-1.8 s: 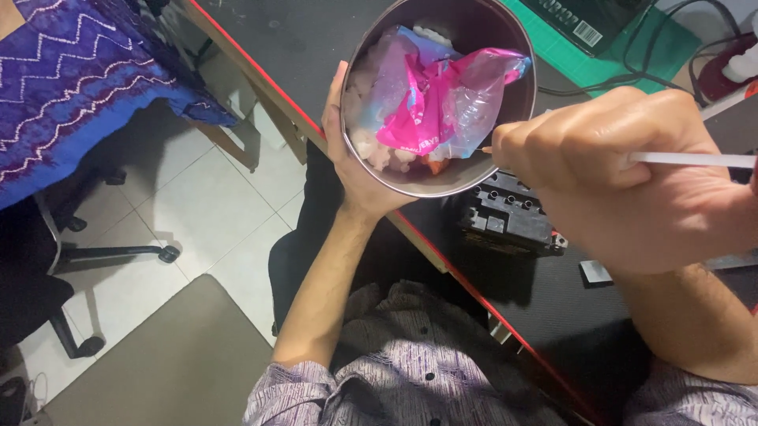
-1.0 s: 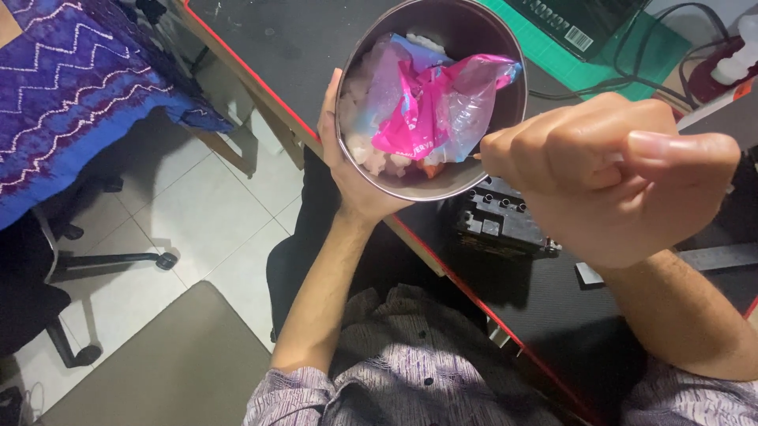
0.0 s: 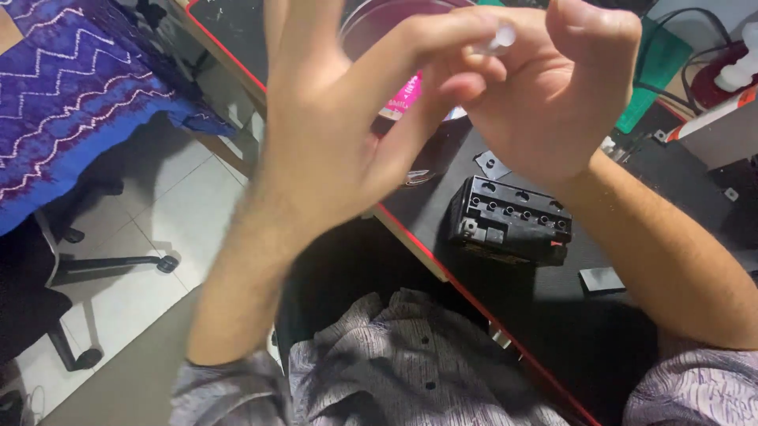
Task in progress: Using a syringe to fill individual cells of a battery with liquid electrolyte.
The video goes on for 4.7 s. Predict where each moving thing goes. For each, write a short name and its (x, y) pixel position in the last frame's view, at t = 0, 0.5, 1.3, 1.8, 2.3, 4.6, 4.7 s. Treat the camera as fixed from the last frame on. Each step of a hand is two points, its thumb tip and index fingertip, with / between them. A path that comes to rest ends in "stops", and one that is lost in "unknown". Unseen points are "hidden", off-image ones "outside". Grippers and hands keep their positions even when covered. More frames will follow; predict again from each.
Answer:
round metal wafer tin with trash inside: (405, 92) (405, 92) (426, 84) (406, 109) stops
thin clear plastic syringe: (488, 45) (529, 38) (634, 20) (553, 21) hidden (447, 41) (449, 30)
right hand: (565, 12)/(480, 79) (554, 65)/(452, 65) unknown

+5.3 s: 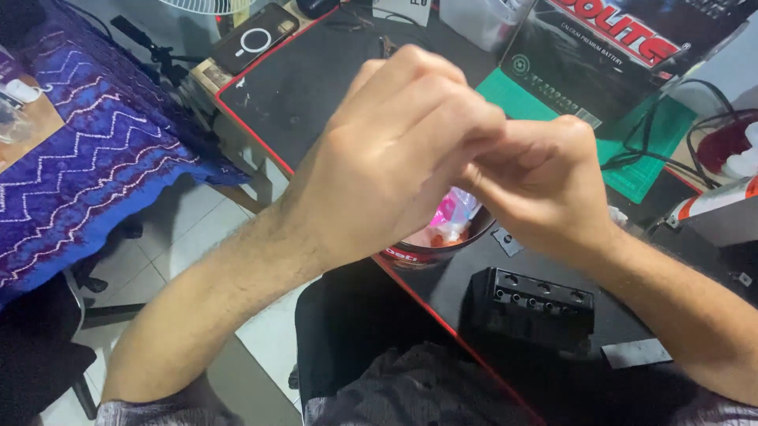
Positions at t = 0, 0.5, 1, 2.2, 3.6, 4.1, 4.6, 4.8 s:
left hand: (480, 120)/(493, 139) (485, 127)/(493, 140) (486, 129)/(510, 142) (500, 143)/(511, 150) (510, 149)/(520, 163) (622, 261)/(625, 282) (695, 321)/(708, 330) (701, 323)/(709, 330)
right hand: (448, 168)/(449, 170) (450, 175)/(444, 173) (458, 171)/(461, 181) (447, 182)/(457, 183) (460, 172)/(490, 207) (569, 248)/(576, 269) (620, 307)/(635, 322) (622, 304)/(636, 323)

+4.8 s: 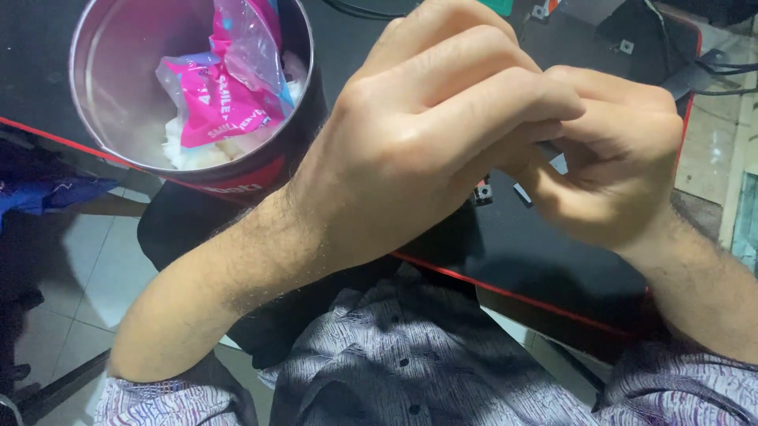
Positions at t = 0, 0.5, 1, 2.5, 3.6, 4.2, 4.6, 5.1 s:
thin clear plastic syringe: hidden hidden hidden (476, 159) (508, 129) (507, 130) (512, 130) (517, 130)
left hand: (548, 100)/(565, 108) (536, 125)/(536, 114) (522, 129)/(519, 121) (514, 99)/(515, 121) (502, 68)/(516, 91) (517, 53)/(541, 55) (493, 76)/(557, 44) (502, 42)/(548, 21)
right hand: (490, 134)/(513, 150) (483, 139)/(501, 151) (472, 140)/(490, 150) (479, 135)/(496, 134) (477, 137)/(501, 137) (478, 140)/(499, 134) (487, 135)/(490, 124) (480, 137)/(494, 131)

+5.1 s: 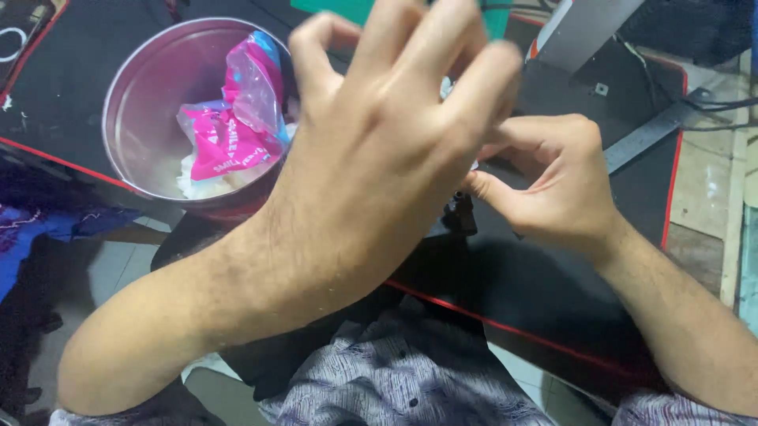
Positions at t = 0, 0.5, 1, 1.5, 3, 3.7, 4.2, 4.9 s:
left hand: (445, 95)/(472, 80) (483, 85)/(485, 67) (453, 68)/(474, 73) (459, 102)/(481, 80) (492, 101)/(473, 103) (435, 181)/(441, 166) (456, 183)/(458, 155) (463, 170)/(456, 169)
right hand: (451, 172)/(462, 168) (453, 177)/(472, 169) (456, 178)/(464, 167) (459, 173)/(461, 164) (455, 182)/(472, 174) (474, 182)/(475, 106) (477, 144)/(486, 137) (490, 135)/(514, 151)

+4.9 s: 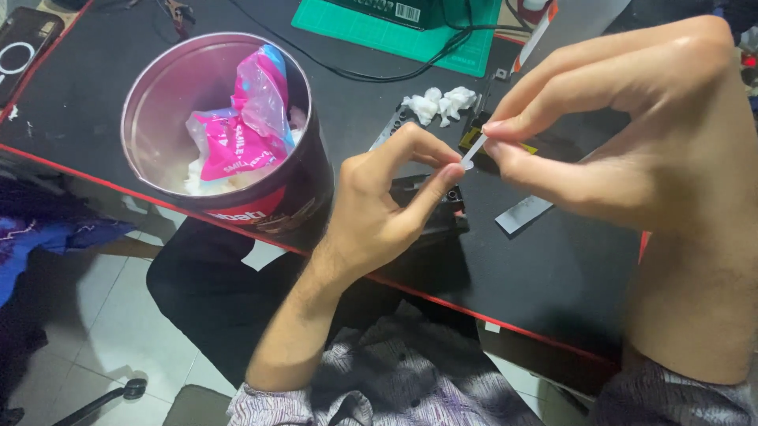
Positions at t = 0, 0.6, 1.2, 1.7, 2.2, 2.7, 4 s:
right hand: (482, 133)/(504, 147) (453, 152)/(501, 159) (465, 126)/(502, 147) (475, 130)/(528, 164) (480, 130)/(573, 171) (479, 127)/(583, 162) (485, 131)/(599, 165)

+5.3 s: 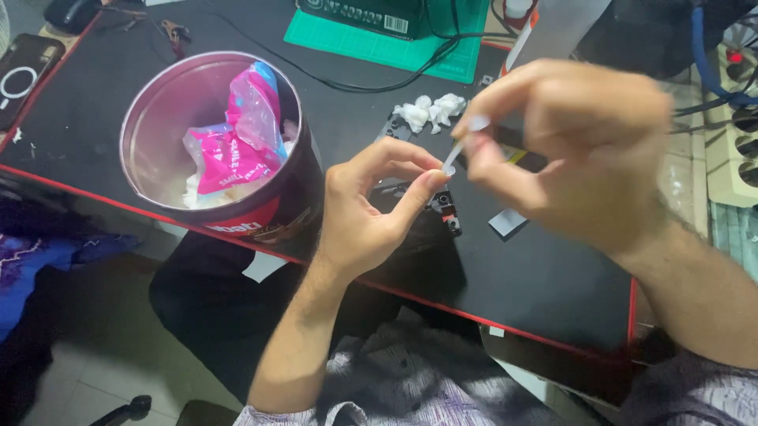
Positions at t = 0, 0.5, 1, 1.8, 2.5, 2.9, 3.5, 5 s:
right hand: (464, 139)/(563, 166) (469, 133)/(569, 169) (474, 125)/(568, 170) (478, 129)/(565, 178) (450, 160)/(466, 146) (445, 160)/(454, 134) (454, 146)/(496, 108) (457, 146)/(517, 87)

